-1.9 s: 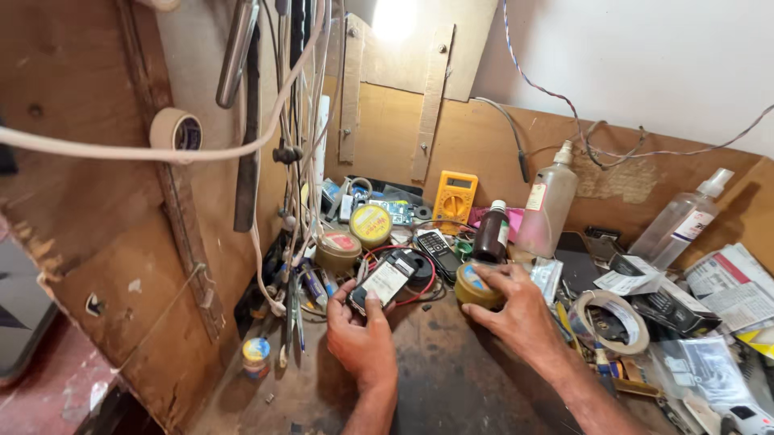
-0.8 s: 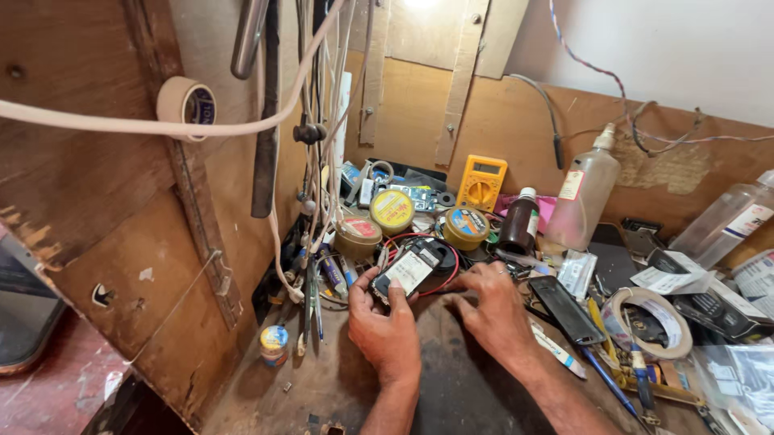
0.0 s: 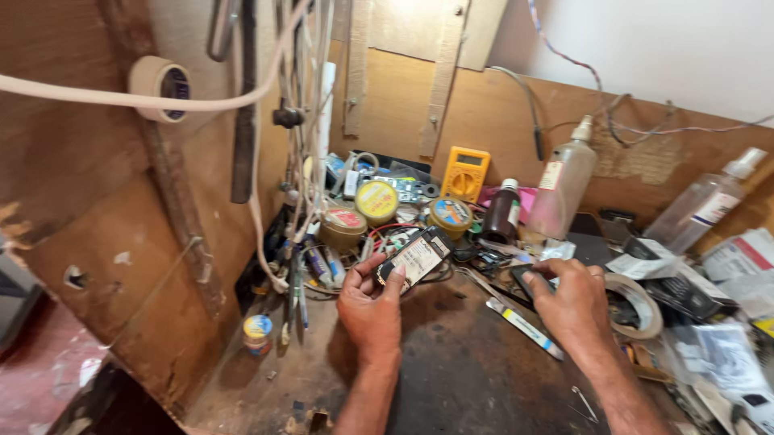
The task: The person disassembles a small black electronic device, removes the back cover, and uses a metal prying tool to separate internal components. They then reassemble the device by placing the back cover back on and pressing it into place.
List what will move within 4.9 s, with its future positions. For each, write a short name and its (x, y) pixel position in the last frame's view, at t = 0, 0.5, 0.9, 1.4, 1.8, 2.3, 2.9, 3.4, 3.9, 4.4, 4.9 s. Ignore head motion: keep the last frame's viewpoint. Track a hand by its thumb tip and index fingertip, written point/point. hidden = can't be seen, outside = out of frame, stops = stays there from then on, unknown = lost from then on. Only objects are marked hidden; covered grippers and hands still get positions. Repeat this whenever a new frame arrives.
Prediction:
black keypad mobile phone: (415, 260) (446, 286) (445, 287) (433, 294) (435, 296) (438, 295) (444, 290) (435, 287) (433, 285) (435, 293) (418, 296)
black phone back cover: (532, 282) (536, 274) (540, 258) (449, 284) (451, 286) (471, 285) (478, 274) (446, 280) (437, 280) (438, 293) (420, 295)
left hand: (399, 268)/(381, 252) (452, 301)/(450, 278) (450, 302)/(450, 270) (415, 274)/(438, 263) (420, 277)/(440, 262) (410, 265)/(444, 261) (414, 264)/(448, 261) (422, 265)/(451, 262) (429, 274)/(432, 256) (423, 276)/(417, 247) (410, 270)/(400, 249)
right hand: (524, 276)/(537, 267) (537, 288)/(544, 285) (548, 262)/(555, 250) (464, 281)/(464, 270) (435, 305)/(469, 275) (502, 302)/(482, 257) (474, 295)/(494, 261) (432, 297)/(459, 264) (427, 318)/(465, 277) (430, 324)/(456, 283) (445, 314)/(447, 305)

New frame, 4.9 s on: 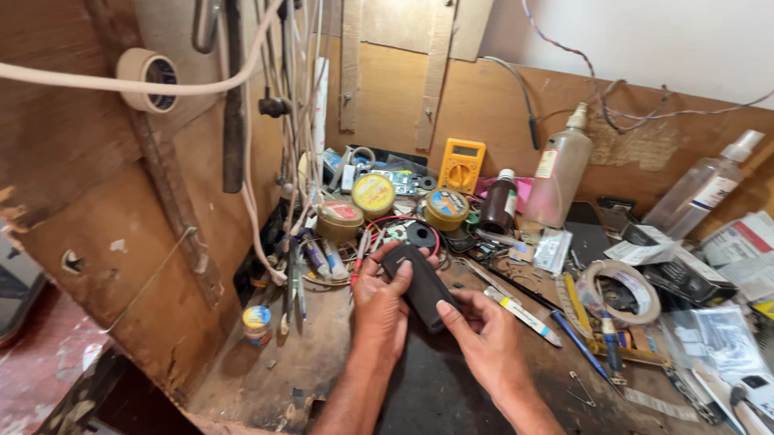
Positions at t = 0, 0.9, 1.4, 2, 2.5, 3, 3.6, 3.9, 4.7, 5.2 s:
black keypad mobile phone: (418, 289) (440, 298) (438, 301) (446, 299) (445, 286) (435, 297) (447, 317) (459, 303) (461, 286) (467, 272)
black phone back cover: (420, 286) (442, 296) (439, 296) (496, 271) (513, 263) (475, 303) (451, 314) (461, 300) (463, 283) (468, 269)
left hand: (409, 263)/(399, 242) (427, 266)/(430, 251) (419, 264)/(419, 251) (416, 265)/(423, 254) (419, 269)/(426, 263) (408, 251)/(451, 259) (444, 265)/(479, 283) (461, 294)/(468, 270) (453, 298)/(452, 280) (452, 303)/(452, 283)
right hand: (445, 305)/(447, 297) (462, 307)/(468, 294) (440, 329)/(462, 282) (493, 304)/(508, 281) (513, 308)/(521, 276) (505, 317)/(481, 267) (491, 312)/(453, 279) (492, 273)/(482, 261) (470, 290)/(468, 287) (458, 303)/(459, 295)

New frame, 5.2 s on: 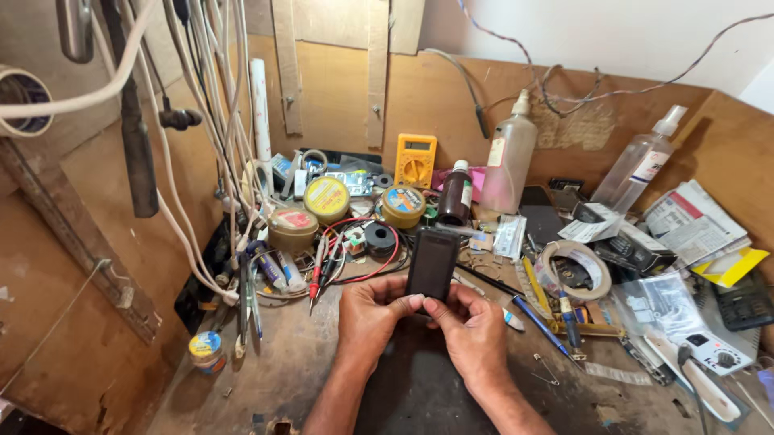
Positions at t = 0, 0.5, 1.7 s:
black keypad mobile phone: (432, 268) (398, 278) (495, 218)
left hand: (420, 301)/(419, 280) (399, 281)/(398, 273) (434, 250)/(422, 237)
right hand: (426, 300)/(427, 292) (416, 297)/(429, 275) (493, 235)/(488, 236)

